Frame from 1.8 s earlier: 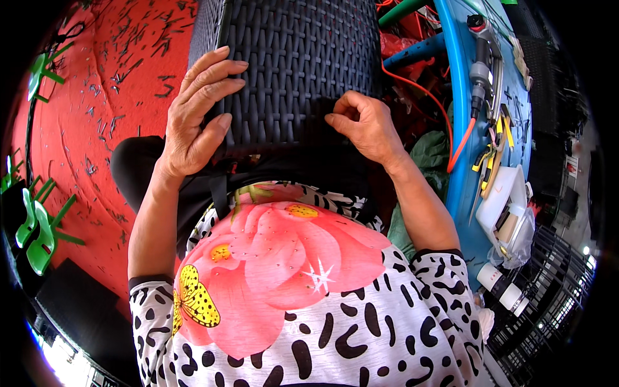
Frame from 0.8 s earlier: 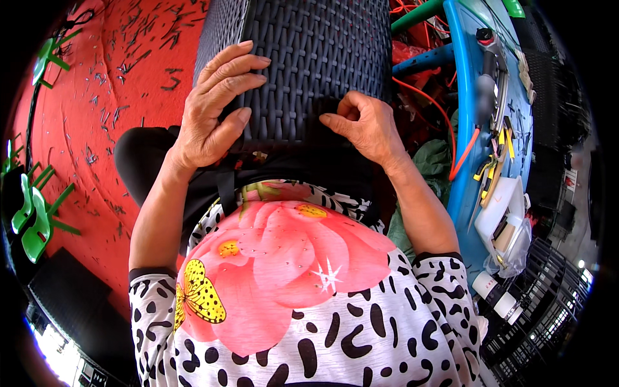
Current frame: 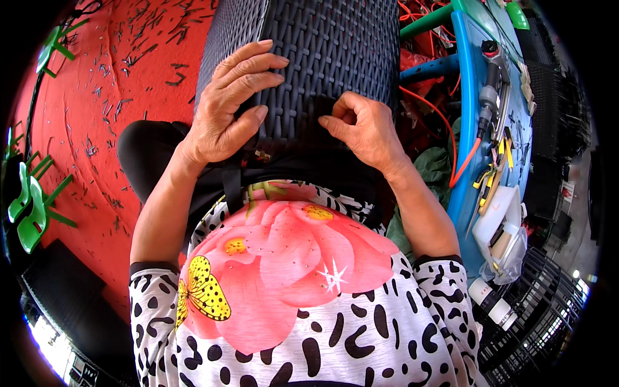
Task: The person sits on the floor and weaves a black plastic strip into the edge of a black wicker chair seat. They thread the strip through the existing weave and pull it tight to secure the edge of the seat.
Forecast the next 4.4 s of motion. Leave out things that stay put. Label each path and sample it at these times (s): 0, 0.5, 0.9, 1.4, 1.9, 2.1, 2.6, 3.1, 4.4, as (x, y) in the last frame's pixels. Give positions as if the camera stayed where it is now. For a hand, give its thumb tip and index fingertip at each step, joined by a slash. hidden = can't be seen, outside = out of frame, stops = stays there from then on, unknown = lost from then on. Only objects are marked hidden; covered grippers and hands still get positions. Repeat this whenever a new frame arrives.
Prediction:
black wicker chair seat: (302, 68) (297, 66) (290, 64) (285, 63) (279, 61) (275, 58) (265, 49) (247, 53) (218, 38)
left hand: (256, 110)/(278, 79) (255, 111)/(278, 79) (255, 111)/(278, 79) (260, 113)/(279, 80) (264, 128)/(281, 78) (265, 131)/(280, 76) (265, 147)/(265, 62) (223, 168)/(224, 113) (247, 166)/(239, 160)
right hand: (323, 122)/(339, 120) (312, 121)/(332, 119) (305, 121)/(324, 117) (294, 118)/(317, 113) (289, 117)/(309, 109) (284, 117)/(303, 110) (274, 115)/(302, 109) (270, 110)/(309, 107) (291, 103)/(315, 104)

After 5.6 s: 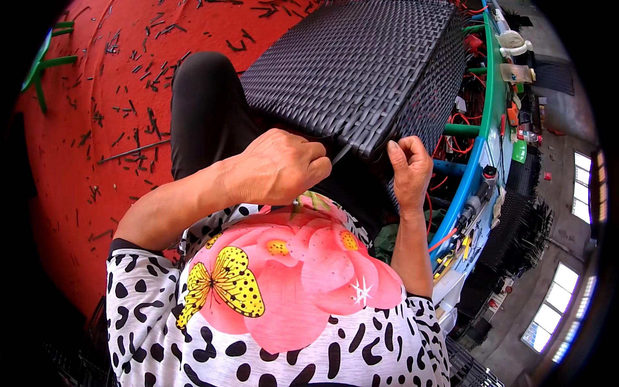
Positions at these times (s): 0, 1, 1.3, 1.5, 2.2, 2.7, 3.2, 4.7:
black wicker chair seat: (363, 75) (357, 80) (358, 80) (359, 81) (363, 67) (368, 60) (358, 66) (366, 87)
black plastic strip: (341, 154) outside stops
left hand: (312, 178)/(307, 172) (325, 137)/(324, 150) (332, 145)/(322, 156) (329, 146)/(315, 146) (329, 144)/(309, 138) (323, 149)/(306, 141) (327, 148)/(306, 141) (264, 78)/(254, 85)
right hand: (389, 142)/(397, 154) (391, 142)/(400, 155) (391, 142)/(400, 155) (391, 142)/(399, 155) (339, 151)/(342, 147) (331, 148)/(338, 147) (322, 163)/(332, 161) (418, 186)/(415, 185)

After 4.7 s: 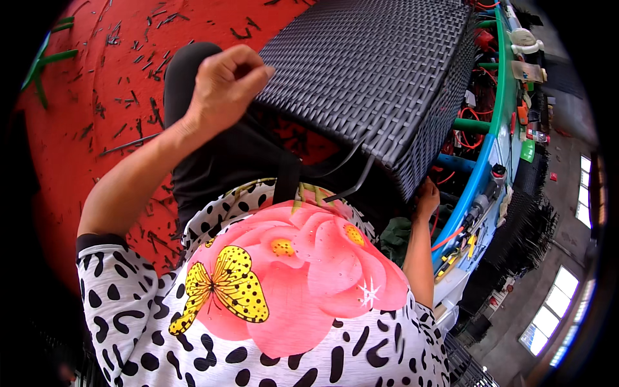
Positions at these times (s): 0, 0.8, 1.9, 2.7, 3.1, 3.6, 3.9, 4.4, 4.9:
black wicker chair seat: (375, 77) (389, 62) outside (242, 47) (233, 47) (220, 16) (235, 4) (241, 1) (243, 4)
left hand: (270, 69)/(261, 76) outside (217, 26)/(213, 20) (158, 3)/outside (166, 8)/outside outside outside outside outside
right hand: (427, 180)/(423, 178) (457, 150)/(444, 127) (452, 40)/(433, 20) (398, 138)/(368, 136) (398, 137)/(421, 107) (422, 82)/(429, 60) (421, 77)/(428, 55) (417, 73)/(426, 53) (414, 72)/(426, 53)

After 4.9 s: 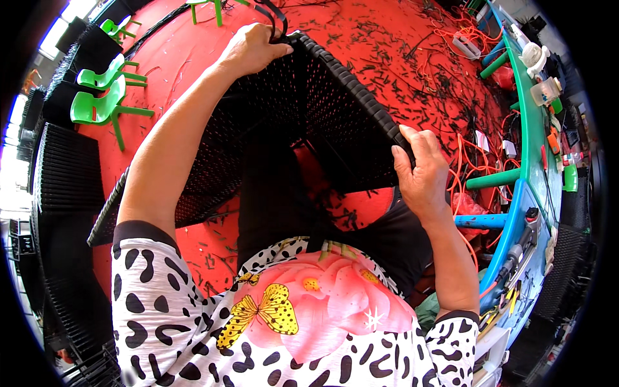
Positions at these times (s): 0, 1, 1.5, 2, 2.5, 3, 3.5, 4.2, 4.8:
black wicker chair seat: (276, 116) (275, 125) (272, 125) (274, 133) (274, 136) (272, 134) (274, 131) (275, 126) (285, 125)
black plastic strip: (281, 19) (281, 19) (281, 19) (281, 19) (281, 19) (281, 19) (281, 19) (281, 19) (291, 47)
left hand: (288, 50)/(271, 46) (283, 48)/(282, 48) (279, 53)/(281, 51) (274, 54)/(279, 55) (273, 62)/(279, 59) (273, 60)/(278, 58) (275, 61)/(277, 60) (279, 69)/(291, 64) (254, 47)/(241, 50)
right hand: (398, 147)/(403, 128) (310, 141)/(311, 111) (276, 95)/(292, 57) (265, 118)/(294, 67) (268, 109)/(288, 70) (270, 106)/(296, 68) (275, 107)/(302, 64) (311, 64)/(325, 47) (307, 64)/(314, 52)

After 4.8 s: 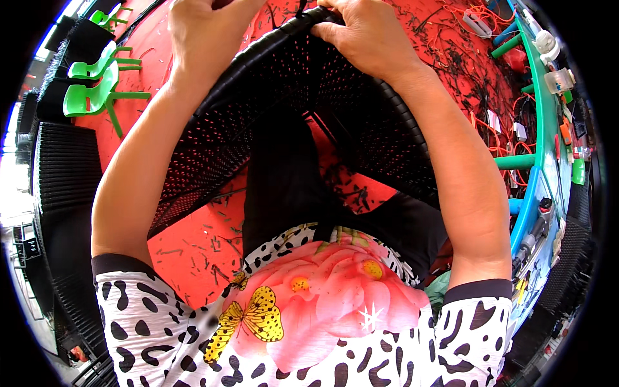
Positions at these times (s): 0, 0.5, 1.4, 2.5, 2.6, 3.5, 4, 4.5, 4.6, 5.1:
black wicker chair seat: (295, 97) (296, 100) (292, 97) (280, 83) (280, 82) (283, 86) (288, 94) stops
black plastic strip: (302, 6) (298, 5) hidden hidden hidden outside outside outside outside hidden
left hand: (255, 7)/(240, 12) (305, 32)/(277, 22) (279, 32)/(279, 16) outside outside (284, 2)/(282, 4) (298, 18)/(284, 6) (292, 18)/(279, 3) (292, 19)/(280, 4) (287, 18)/(284, 3)
right hand: (321, 26)/(328, 13) (318, 22)/(327, 14) (310, 10)/(311, 1) (299, 1)/outside (299, 3)/outside (304, 4)/(305, 0) (307, 8)/outside (307, 3)/(313, 3) (307, 4)/(314, 4) outside

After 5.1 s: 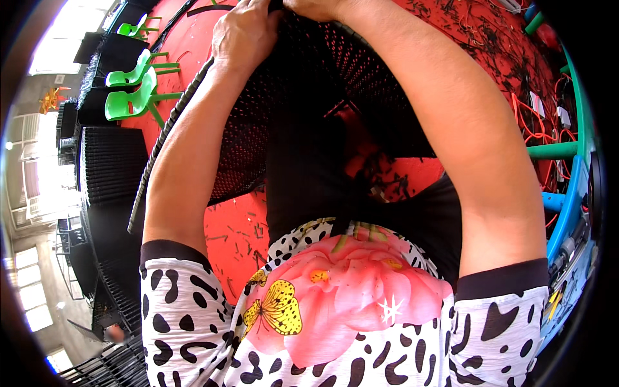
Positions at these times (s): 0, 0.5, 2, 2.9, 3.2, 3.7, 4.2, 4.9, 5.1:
black wicker chair seat: (290, 87) (294, 84) (275, 88) (276, 103) (268, 110) (271, 126) (281, 123) (266, 120) (269, 122)
black plastic strip: hidden hidden outside outside (273, 1) (309, 60) (294, 38) (299, 74) (305, 81)
left hand: (273, 17)/(266, 4) (270, 17)/outside (269, 36)/(271, 8) (274, 40)/(276, 30) (271, 49)/(276, 39) (276, 63)/(279, 43) (271, 65)/(280, 43) (273, 53)/(279, 45) (275, 54)/(281, 47)
right hand: outside outside outside (280, 5)/(278, 2) (279, 33)/(270, 34) (303, 63)/(287, 27) (284, 32)/outside (298, 81)/(289, 36) (307, 100)/(306, 52)

